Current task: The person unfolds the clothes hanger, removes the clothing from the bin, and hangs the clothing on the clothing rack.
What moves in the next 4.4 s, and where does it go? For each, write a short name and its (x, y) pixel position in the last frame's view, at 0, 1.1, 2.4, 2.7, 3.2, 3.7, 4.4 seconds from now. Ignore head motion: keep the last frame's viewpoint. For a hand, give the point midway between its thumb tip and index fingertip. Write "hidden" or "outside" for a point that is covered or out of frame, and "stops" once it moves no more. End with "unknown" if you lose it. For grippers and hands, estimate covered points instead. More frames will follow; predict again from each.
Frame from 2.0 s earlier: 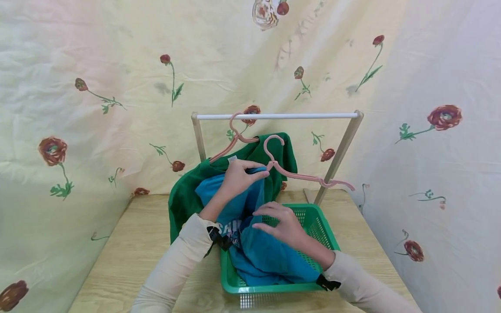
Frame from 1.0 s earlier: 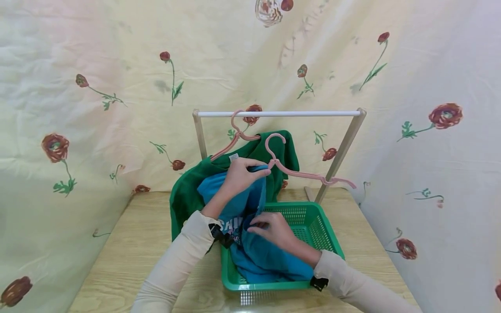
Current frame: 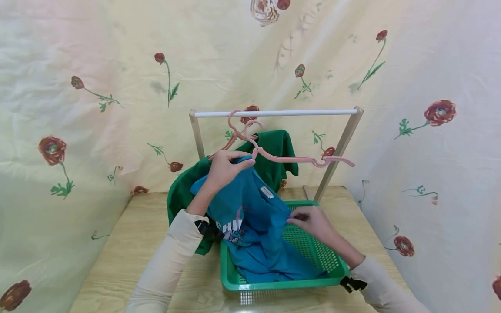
blue SHINE T-shirt: (252, 228) (260, 224) (266, 221) (266, 221) (265, 222) (264, 231) (267, 236)
pink folding hanger: (258, 150) (248, 149) (230, 162) (230, 160) (232, 165) (252, 171) (269, 176)
left hand: (261, 157) (255, 157) (237, 174) (236, 172) (238, 173) (257, 178) (273, 182)
right hand: (296, 221) (323, 190) (343, 172) (341, 173) (336, 172) (316, 178) (298, 185)

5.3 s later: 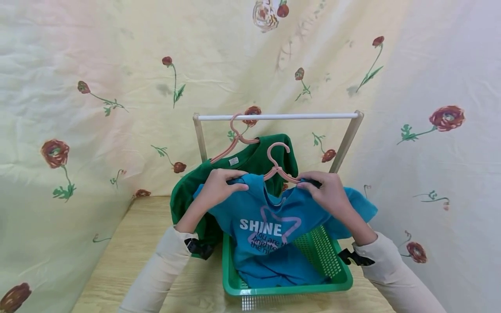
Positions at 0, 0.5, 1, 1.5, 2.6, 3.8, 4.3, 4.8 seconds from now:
blue SHINE T-shirt: (272, 231) (276, 229) (276, 228) (277, 227) (283, 219) (276, 224) (275, 225) (273, 226)
pink folding hanger: (277, 170) (283, 166) (279, 164) (282, 162) (308, 153) (276, 159) (271, 160) (266, 162)
left hand: (257, 180) (246, 182) (238, 179) (239, 175) (221, 170) (237, 175) (236, 180) (234, 184)
right hand: (307, 181) (313, 179) (314, 179) (326, 181) (349, 172) (335, 182) (338, 178) (333, 173)

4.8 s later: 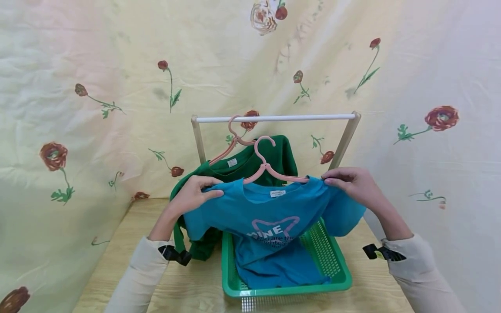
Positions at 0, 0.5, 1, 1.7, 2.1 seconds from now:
blue SHINE T-shirt: (272, 231) (269, 232) (269, 232) (267, 231) (267, 214)
pink folding hanger: (265, 166) (260, 170) (260, 172) (258, 171) (251, 142)
left hand: (233, 189) (229, 193) (228, 196) (226, 193) (219, 170)
right hand: (333, 177) (363, 128) (365, 115) (360, 118) (360, 118)

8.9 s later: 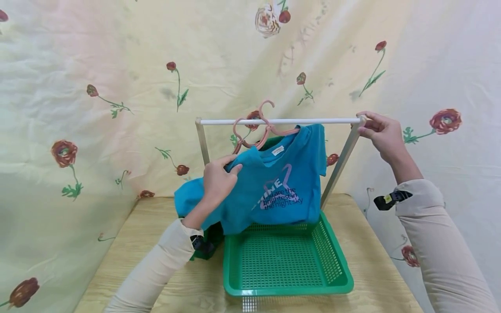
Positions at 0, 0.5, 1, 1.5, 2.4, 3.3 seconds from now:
pink folding hanger: (269, 127) (271, 135) (261, 139) (261, 140) (262, 140) hidden
left hand: (248, 160) (252, 167) (241, 168) stops

